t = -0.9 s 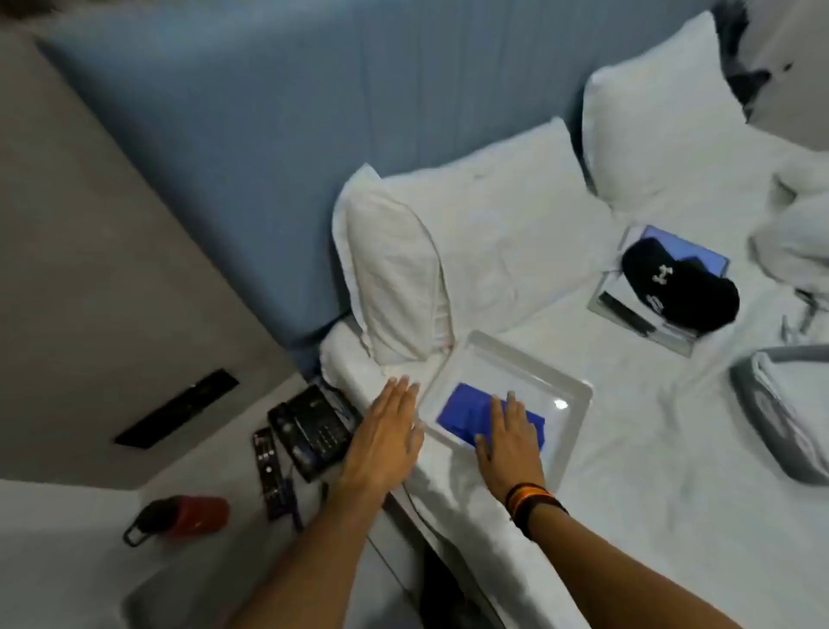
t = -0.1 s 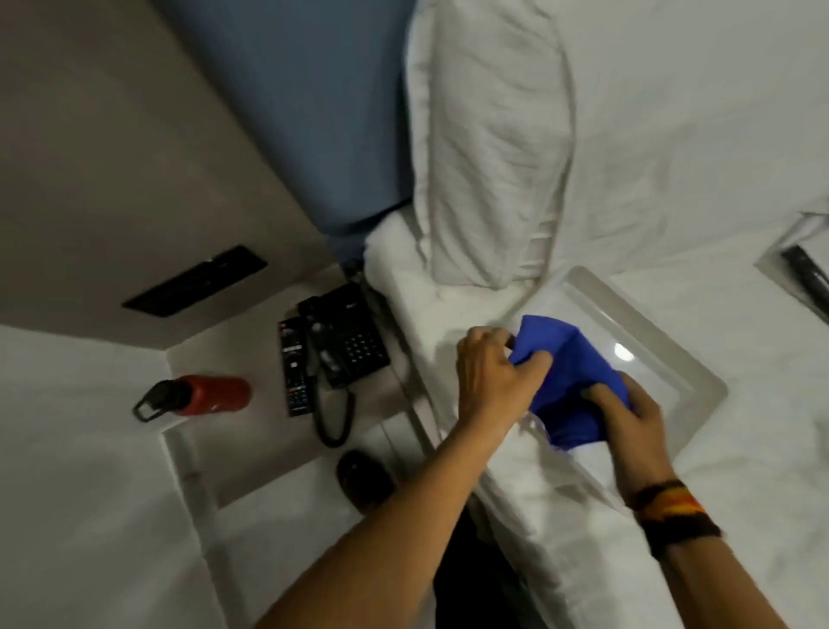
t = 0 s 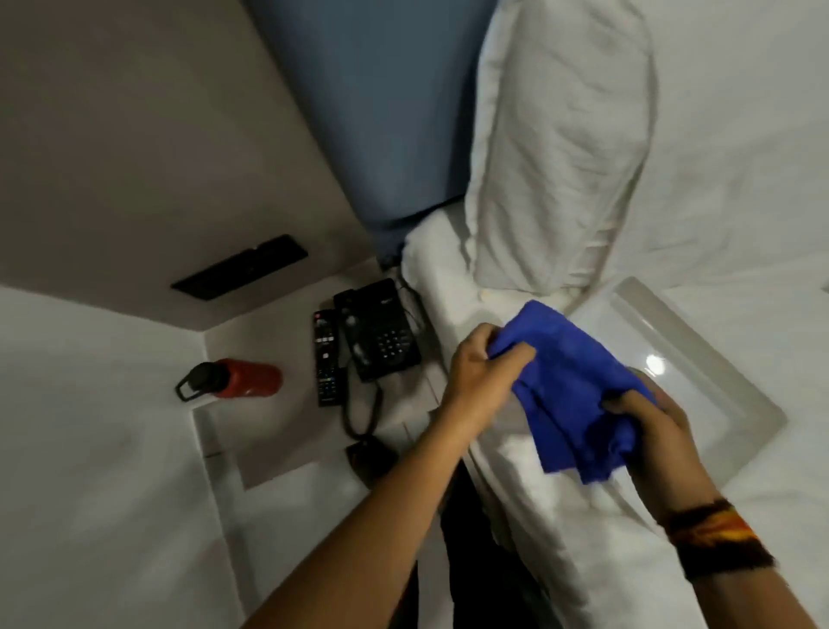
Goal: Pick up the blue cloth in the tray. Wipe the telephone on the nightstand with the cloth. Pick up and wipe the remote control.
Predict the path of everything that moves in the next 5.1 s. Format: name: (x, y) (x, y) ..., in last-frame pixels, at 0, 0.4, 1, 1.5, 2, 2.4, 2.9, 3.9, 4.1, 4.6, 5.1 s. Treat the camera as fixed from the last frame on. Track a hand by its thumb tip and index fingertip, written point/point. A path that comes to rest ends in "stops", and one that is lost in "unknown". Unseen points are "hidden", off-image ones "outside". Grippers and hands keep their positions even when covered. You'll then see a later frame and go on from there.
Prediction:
blue cloth: (573, 386) (368, 305) (336, 304) (386, 394) (377, 314) (364, 343) (366, 352) (329, 408) (340, 405) (299, 326) (306, 384)
black remote control: (326, 357) (326, 357) (326, 357) (326, 357) (326, 357) (326, 357) (326, 357) (320, 350) (328, 348) (311, 385) (304, 400)
left hand: (527, 352)/(514, 359) (325, 355)/(328, 352) (346, 345)/(338, 328) (333, 347)/(325, 313) (361, 358)/(342, 321) (347, 350)/(328, 320) (340, 370)/(344, 334) (310, 372)/(304, 372) (333, 378)/(310, 372) (290, 377)/(320, 400) (257, 393)/(324, 408)
right hand: (607, 403)/(589, 390) (395, 308)/(376, 307) (350, 331)/(329, 300) (402, 387)/(396, 367) (390, 357)/(370, 328) (377, 331)/(370, 311) (390, 393)/(364, 368) (325, 402)/(336, 394) (341, 399)/(344, 388) (318, 347)/(303, 317) (310, 362)/(291, 350)

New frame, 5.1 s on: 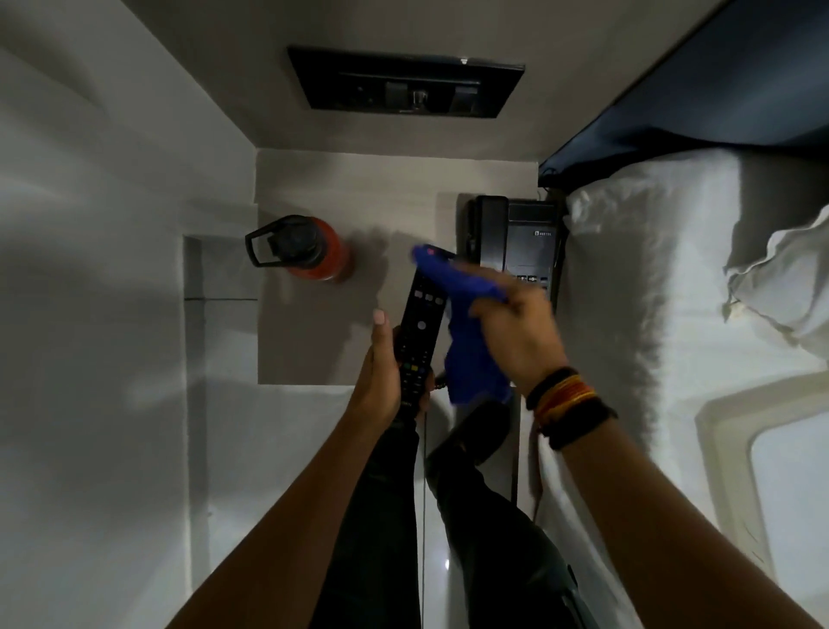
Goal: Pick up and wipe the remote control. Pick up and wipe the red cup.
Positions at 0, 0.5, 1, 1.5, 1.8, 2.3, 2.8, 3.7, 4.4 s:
blue cloth: (470, 331) (424, 350) (451, 283) (460, 381) (484, 406) (469, 400) (302, 208) (406, 433) (448, 443)
black remote control: (420, 332) (420, 303) (422, 323) (417, 297) (406, 279) (399, 281) stops
red bottle with black lid: (312, 248) (312, 248) (312, 248) (312, 248) (312, 248) (309, 240) (290, 219) (244, 235) (304, 260)
left hand: (387, 308)/(432, 348) (372, 311)/(415, 332) (376, 290)/(434, 323) (404, 298)/(413, 312) (390, 296)/(388, 297) (354, 273)/(320, 209) (280, 126)/(293, 155) (191, 152)/(192, 165) (340, 301)/(273, 250)
right hand: (478, 296)/(458, 266) (414, 403)/(397, 347) (440, 343)/(425, 283) (475, 399)/(459, 350) (501, 402)/(483, 354) (488, 385)/(472, 342) (343, 280)/(294, 232) (417, 417)/(388, 402) (468, 435)/(451, 395)

